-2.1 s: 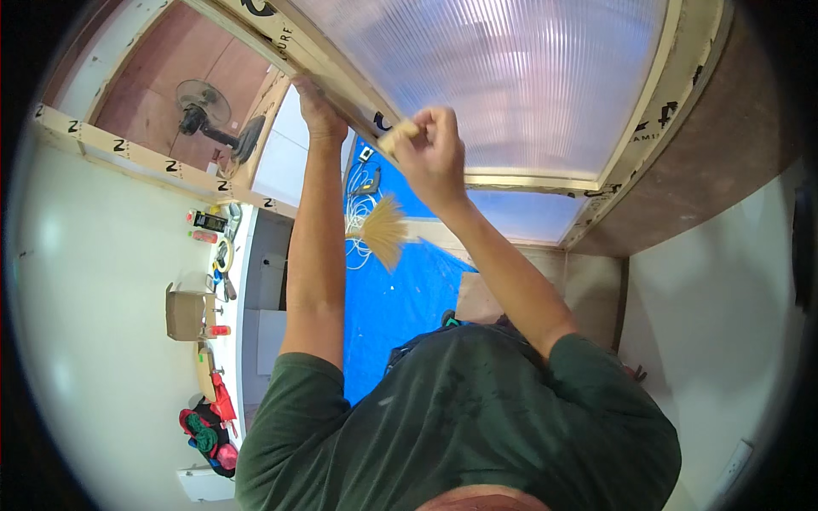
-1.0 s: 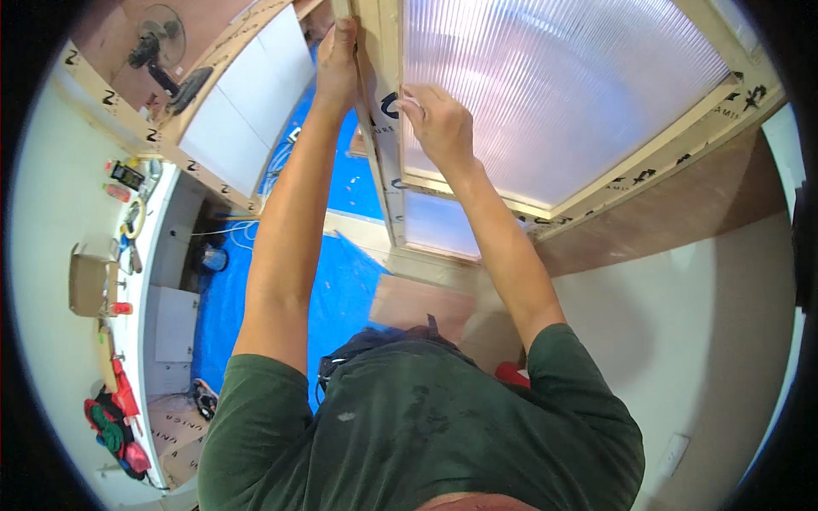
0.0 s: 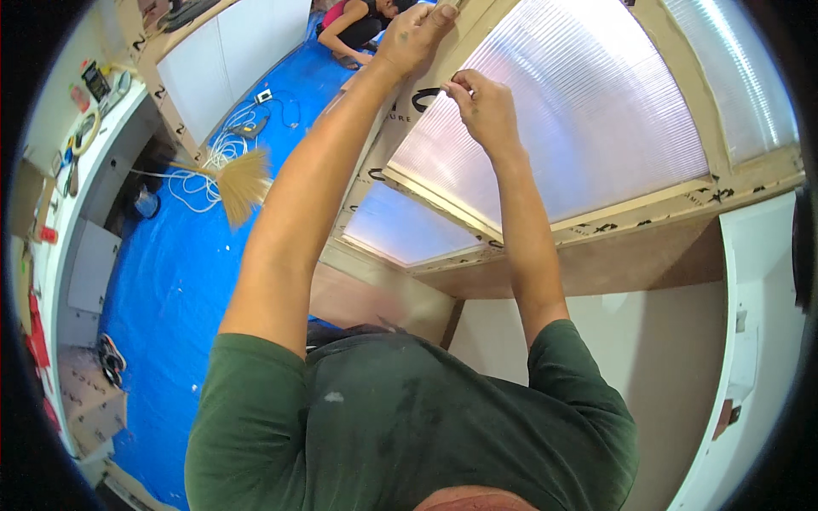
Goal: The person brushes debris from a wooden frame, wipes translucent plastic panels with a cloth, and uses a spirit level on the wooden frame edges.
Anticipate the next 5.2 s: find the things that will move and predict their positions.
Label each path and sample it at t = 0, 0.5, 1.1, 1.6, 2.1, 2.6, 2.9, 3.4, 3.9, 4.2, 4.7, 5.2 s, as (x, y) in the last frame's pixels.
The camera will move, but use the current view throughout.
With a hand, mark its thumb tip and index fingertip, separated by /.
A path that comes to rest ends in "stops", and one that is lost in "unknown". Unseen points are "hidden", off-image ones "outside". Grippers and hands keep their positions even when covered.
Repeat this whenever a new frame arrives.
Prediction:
left hand: (452, 20)/(440, 20) (422, 101)/(415, 84) (441, 101)/(438, 87) (440, 100)/(435, 89) (434, 84)/(427, 80) (435, 79)/(424, 81) (435, 83)/(428, 84) (422, 80)/(416, 80) (418, 80)/(411, 83) (415, 79)/(411, 81) (426, 83)/(414, 80) (428, 87)/(420, 83)
right hand: (447, 86)/(456, 84) (440, 83)/(445, 81) (445, 77)/(447, 78) (445, 74)/(450, 79) (448, 75)/(450, 81) (445, 75)/(449, 78) (443, 74)/(447, 78) (440, 94)/(437, 89) (431, 90)/(427, 91) (426, 92)/(426, 89) (423, 97)/(431, 86) (425, 99)/(432, 82)

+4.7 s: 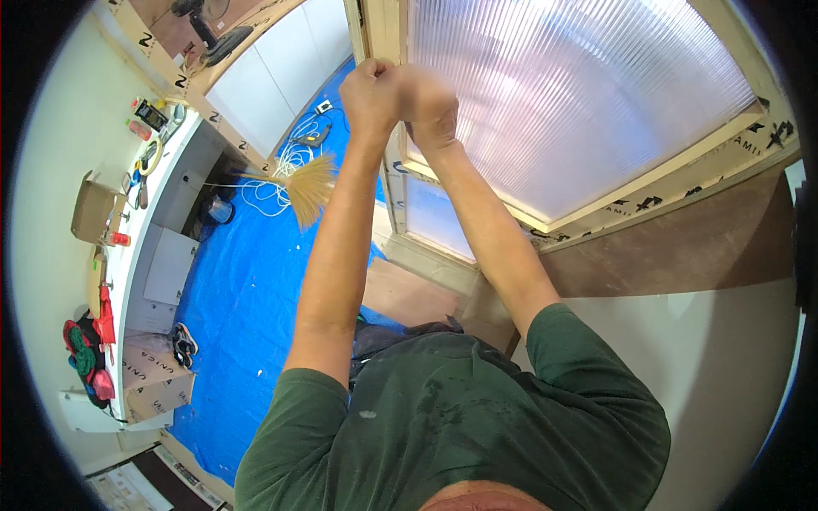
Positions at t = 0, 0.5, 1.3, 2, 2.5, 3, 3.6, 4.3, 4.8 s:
left hand: (398, 70)/(391, 69) (400, 73)/(395, 71) (404, 67)/(397, 74) (396, 75)/(392, 78) (404, 70)/(395, 71) (403, 71)/(395, 73) (408, 71)/(398, 74) (389, 66)/(383, 72) (331, 269)/(326, 280)

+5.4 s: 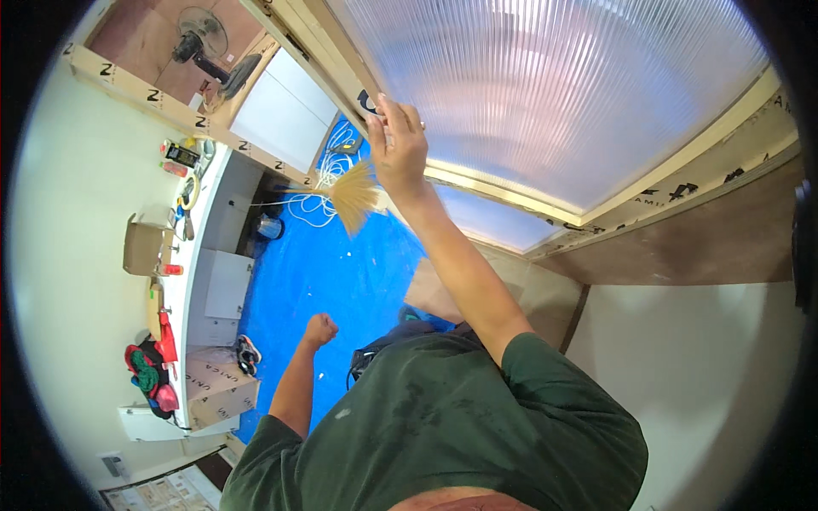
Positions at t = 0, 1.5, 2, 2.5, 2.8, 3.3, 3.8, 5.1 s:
left hand: (336, 327)/(333, 330) (318, 320)/(315, 324) (327, 328)/(324, 334) (306, 357)/(303, 361) (291, 331)/(291, 335) (340, 204)/(342, 204) (277, 294)/(276, 296) (319, 196)/(326, 185)
right hand: (372, 119)/(379, 98) (376, 154)/(389, 116) (359, 134)/(371, 92) (388, 95)/(393, 84) (406, 93)/(412, 89) (376, 91)/(391, 81) (410, 127)/(416, 134) (360, 75)/(402, 81)

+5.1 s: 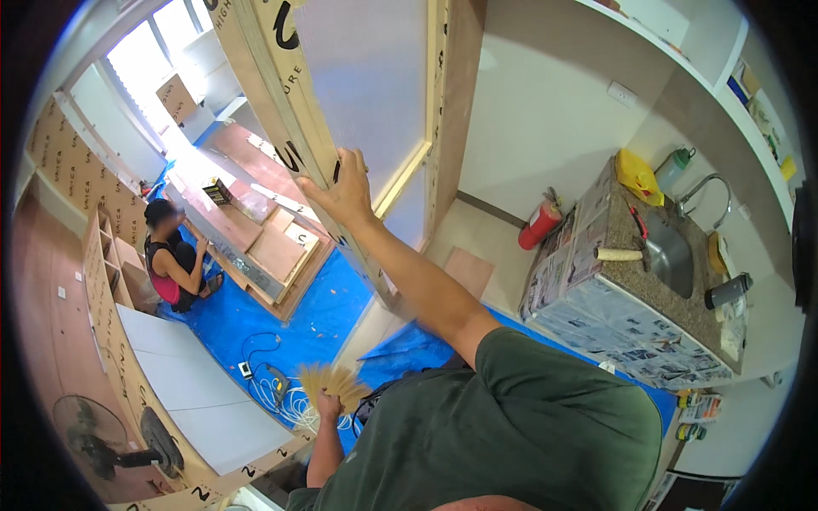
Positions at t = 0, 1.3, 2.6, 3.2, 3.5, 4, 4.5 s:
left hand: (337, 395)/(326, 387) (300, 156)/(248, 165) (337, 196)/(290, 218) (379, 373)/(379, 375) (387, 398)/(386, 399) (418, 312)/(416, 314) (597, 270)/(600, 244)
right hand: (301, 185)/(334, 151) (416, 72)/(442, 43) (420, 116)/(438, 90) (462, 189)/(460, 191) (471, 311)/(468, 307) (518, 345)/(520, 341) (642, 279)/(647, 271)

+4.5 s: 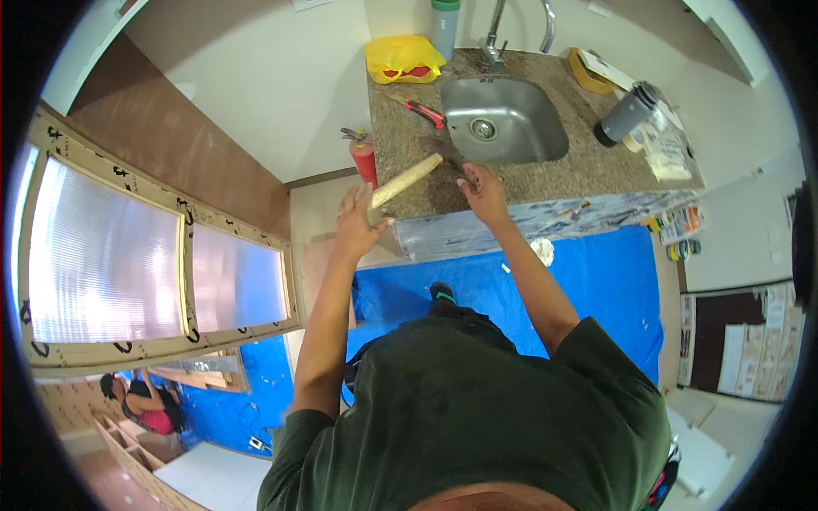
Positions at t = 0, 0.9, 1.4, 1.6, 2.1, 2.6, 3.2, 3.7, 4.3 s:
claw hammer with wooden handle: (414, 175) (494, 185) (479, 187) (480, 179) stops
left hand: (385, 216)/(368, 185) (466, 200)/(459, 180) (437, 209)/(424, 178) (381, 299)/(367, 293) (439, 424)/(444, 429) (449, 424)/(453, 422) (421, 443)/(426, 443) (413, 451)/(421, 448) (405, 482)/(407, 486)
right hand: (462, 181)/(464, 167) (527, 195)/(537, 175) (519, 157)/(528, 133) (440, 136)/(435, 113) (299, 346)/(292, 340) (79, 341)/(82, 339) (41, 292)/(41, 282) (49, 288)/(55, 274) (130, 342)/(135, 324)

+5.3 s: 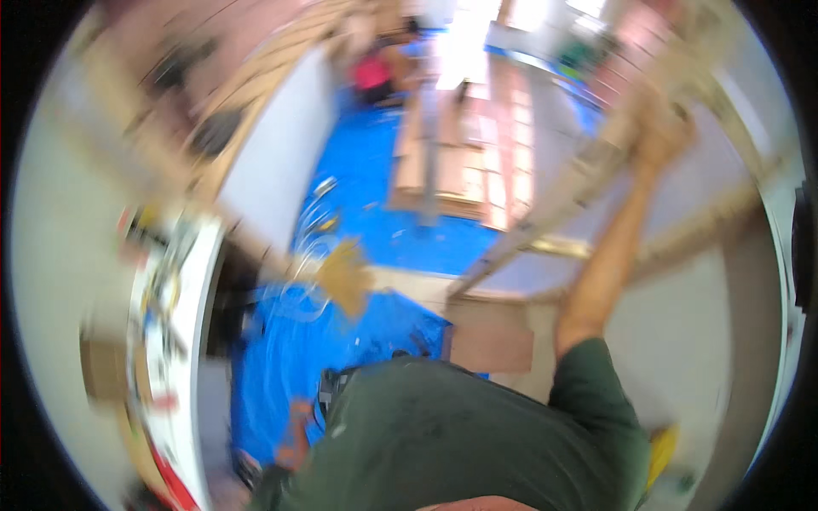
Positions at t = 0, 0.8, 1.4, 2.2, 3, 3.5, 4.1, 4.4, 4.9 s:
left hand: (320, 397)/(315, 390) (298, 367)/(298, 362) (390, 378)/(389, 374) (452, 459)/(445, 456) (432, 509)/(437, 505) (438, 505)/(445, 503) outside outside outside
right hand: (658, 102)/(678, 117) (503, 275)/(515, 276) (455, 500)/(458, 496) outside outside outside outside outside outside

